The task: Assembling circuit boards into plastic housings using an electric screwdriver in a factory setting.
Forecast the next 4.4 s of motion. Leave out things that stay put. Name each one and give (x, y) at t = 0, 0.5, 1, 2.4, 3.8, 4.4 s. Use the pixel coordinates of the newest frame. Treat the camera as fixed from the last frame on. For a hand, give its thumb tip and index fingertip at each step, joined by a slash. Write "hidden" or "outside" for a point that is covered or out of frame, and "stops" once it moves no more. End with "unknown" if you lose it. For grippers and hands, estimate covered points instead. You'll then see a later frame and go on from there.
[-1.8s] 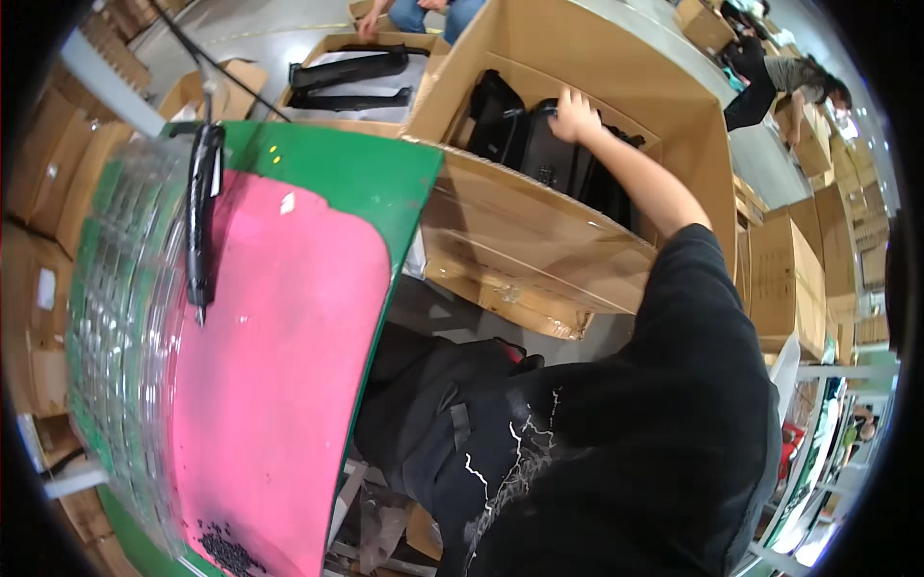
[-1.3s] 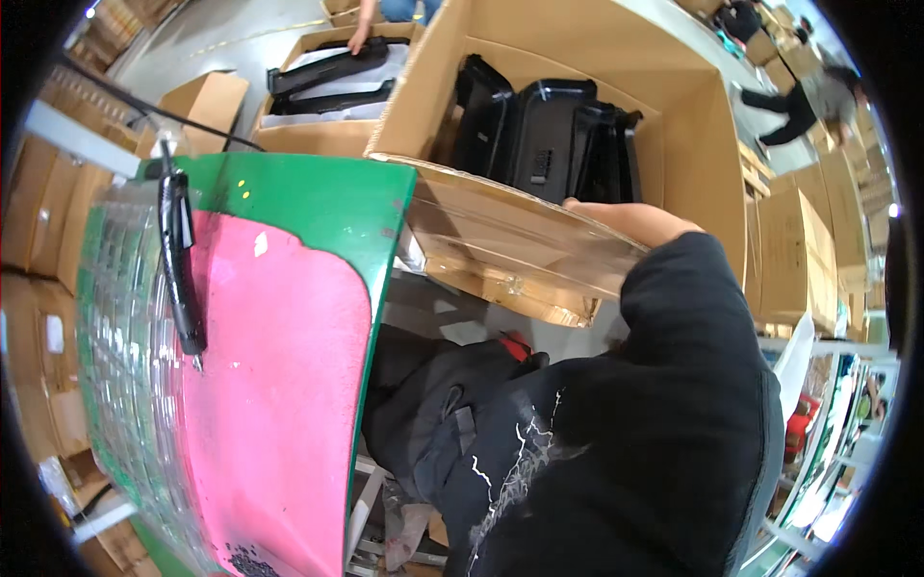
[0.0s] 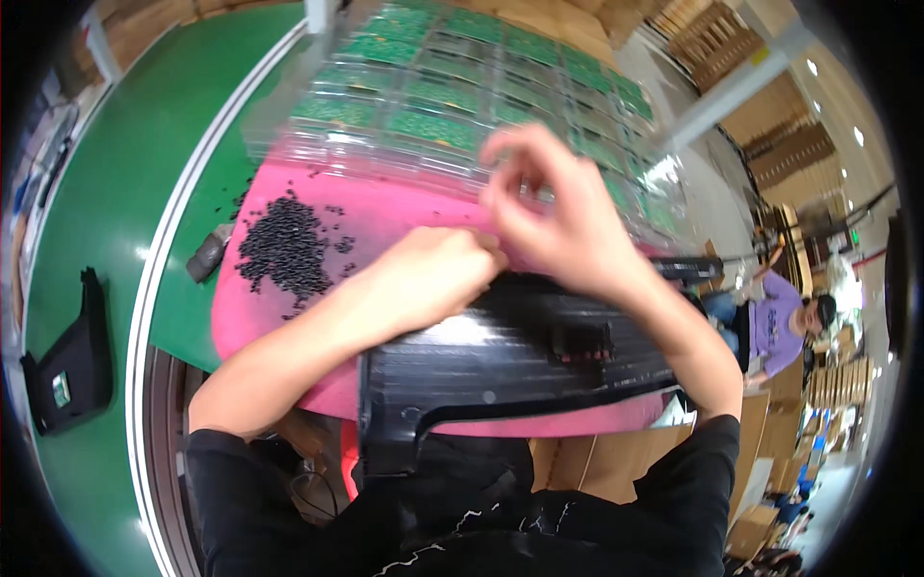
black plastic housing: (520, 353) (517, 351) (546, 363) stops
green circuit board: (387, 36) (378, 24) (635, 207) (582, 345) stops
left hand: (476, 288)/(488, 266) (490, 281)/(494, 270) (564, 275)/(555, 167) (514, 366)/(539, 310) unknown
right hand: (488, 206)/(489, 156) (391, 48)/outside (614, 231)/(663, 138) (588, 368)/(608, 316) (699, 267)/(725, 238) (710, 236)/(752, 233)

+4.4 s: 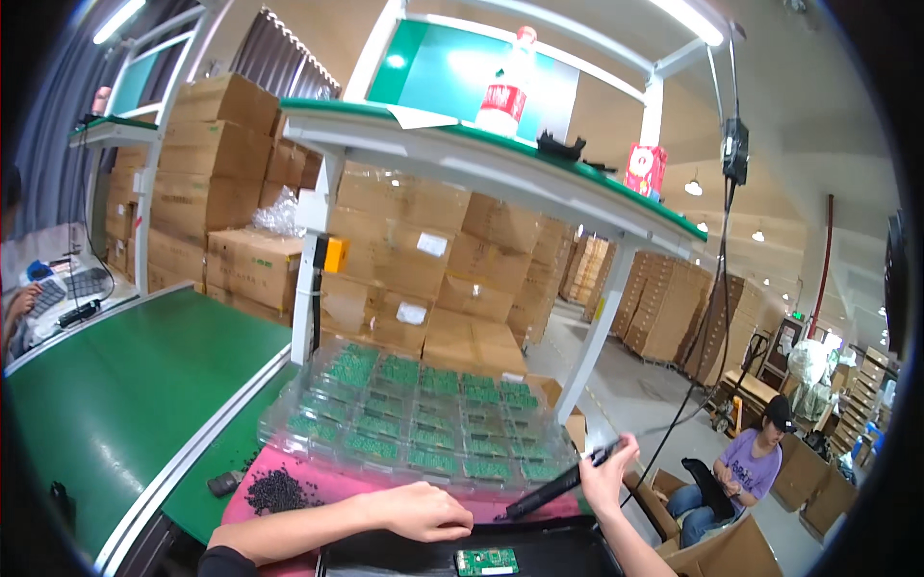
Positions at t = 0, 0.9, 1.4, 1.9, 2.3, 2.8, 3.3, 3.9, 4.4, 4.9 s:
black electric screwdriver: (566, 480) (556, 503) (552, 507) (572, 508) (561, 514) (556, 517) (575, 501) (565, 495) (562, 510) (558, 514)
left hand: (464, 534)/(464, 528) (480, 531)/(479, 523) (455, 526)/(465, 517) (469, 526)/(470, 522) (468, 535)/(466, 525) (467, 537)/(462, 523) (461, 553)/(450, 541) (446, 569)/(440, 562) (455, 568)/(446, 557) (466, 555)/(463, 539)
right hand: (587, 460)/(620, 436) (595, 478)/(586, 471) (599, 480)/(588, 475) (625, 479)/(619, 474) (614, 487)/(609, 480) (612, 493)/(606, 481) (585, 484)/(574, 476) (562, 486)/(552, 482) (592, 483)/(579, 479) (595, 479)/(588, 470)

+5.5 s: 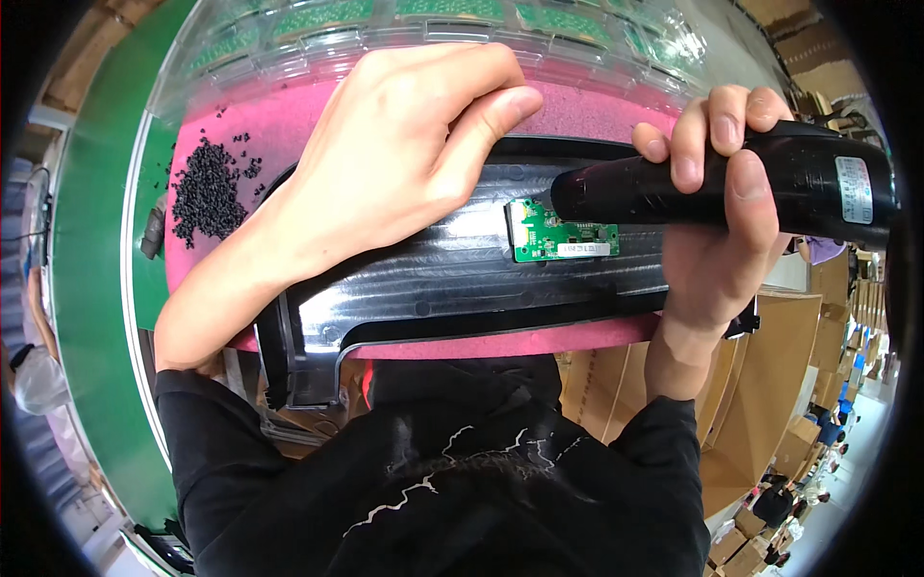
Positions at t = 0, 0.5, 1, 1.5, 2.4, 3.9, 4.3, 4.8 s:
black electric screwdriver: (722, 185) (734, 210) (732, 223) (724, 206) (730, 157) (748, 237) (743, 229) (751, 267)
left hand: (521, 102)/(503, 100) (527, 188)/(532, 164) (519, 210)/(530, 188) (511, 160)/(523, 142) (501, 187)/(508, 165) (514, 210)/(512, 190) (513, 222)/(518, 193) (543, 232)/(543, 212)
right hand: (744, 173)/(751, 107) (805, 219)/(804, 146) (828, 273)/(834, 192) (727, 207)/(754, 129) (642, 136)/(639, 99) (682, 258)/(702, 174) (621, 294)/(646, 203) (849, 354)/(861, 274)

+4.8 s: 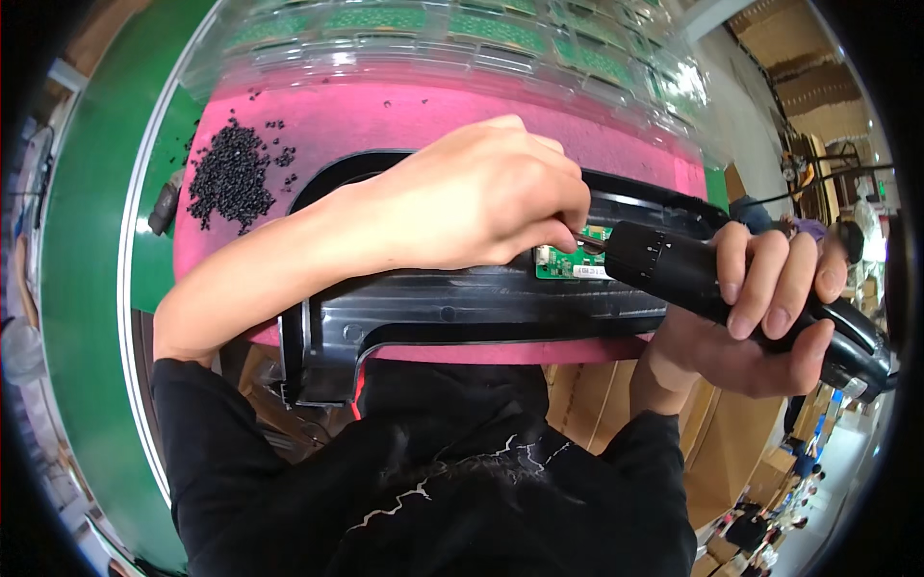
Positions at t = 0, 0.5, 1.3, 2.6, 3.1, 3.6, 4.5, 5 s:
black electric screwdriver: (736, 293) (766, 263) (775, 243) (715, 194) stops
black plastic housing: (513, 281) (513, 281) (513, 281) (60, 250) (54, 276) (48, 354) stops
black plastic housing: (797, 407) (797, 407) (797, 407) (787, 344) (794, 348) (710, 279) (571, 295) (547, 298)
green circuit board: (577, 257) (577, 257) (577, 257) hidden hidden (46, 364) stops
left hand: (562, 249)/(563, 231) (523, 237)/(548, 196) (529, 228)/(566, 187) (72, 367)/(43, 331) (34, 321)/(48, 301) (223, 493)/(224, 528) (470, 298)/(487, 279) (466, 243)/(496, 215)
right hand: (823, 349)/(832, 287) (774, 266)/(774, 216) (760, 242)/(741, 209) (774, 348)/(786, 342) (787, 346)/(799, 334) (713, 328)/(707, 274) (474, 60)/(460, 22) outside

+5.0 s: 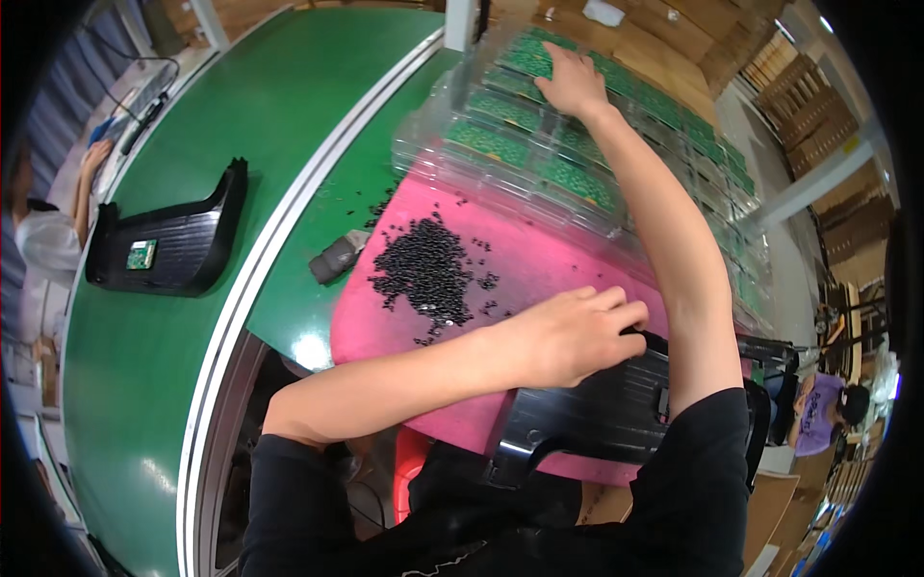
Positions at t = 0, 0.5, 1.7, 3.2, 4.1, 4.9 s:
black electric screwdriver: (762, 351) (762, 351) (762, 351) (739, 331) (771, 351) (763, 381)
black plastic housing: (628, 408) (628, 405) (609, 391) stops
green circuit board: (537, 55) (612, 58) (657, 403) (660, 388) stops
left hand: (601, 356)/(626, 343) (605, 358)/(613, 341) (616, 408)/(647, 371) (463, 280)/(489, 253) (663, 317)/(672, 306) (666, 360)/(676, 345)
right hand: (539, 79)/(546, 40) (614, 63)/(655, 42) (667, 426)/(689, 392) (781, 344)/(793, 324) (826, 342)/(810, 312) (828, 412)/(819, 375)

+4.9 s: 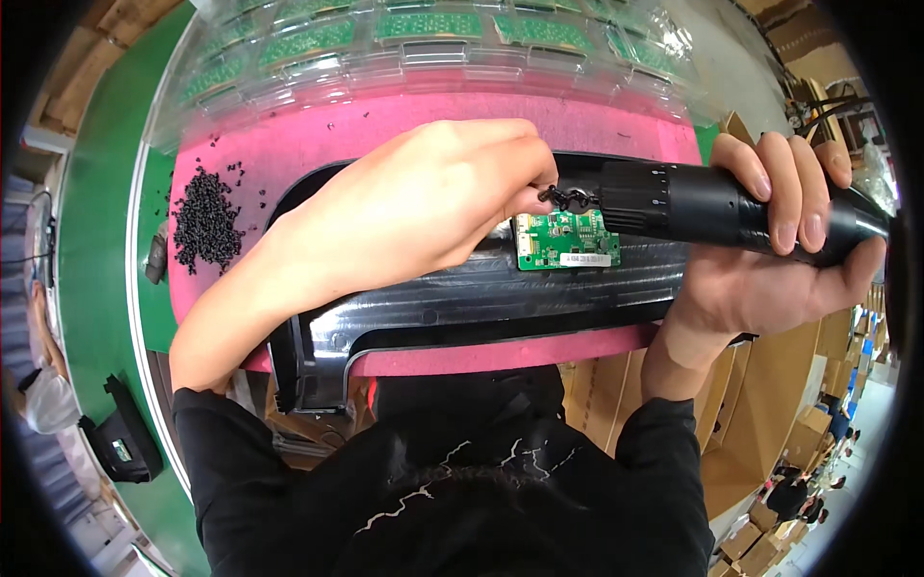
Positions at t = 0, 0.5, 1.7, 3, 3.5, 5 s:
black electric screwdriver: (729, 209) (718, 197) (711, 144) (687, 188) (708, 195) (682, 191)
green circuit board: (567, 239) (567, 239) (552, 227) (557, 236) stops
left hand: (528, 212)/(533, 182) (498, 199)/(526, 174) (470, 256)/(452, 239) (521, 198)/(515, 184) (523, 203)/(516, 181) (496, 226)/(487, 204)
right hand: (877, 263)/(845, 182) (869, 230)/(824, 152) (745, 113)/(692, 97) (874, 232)/(815, 134) (878, 274)/(842, 183) (848, 230)/(763, 131)

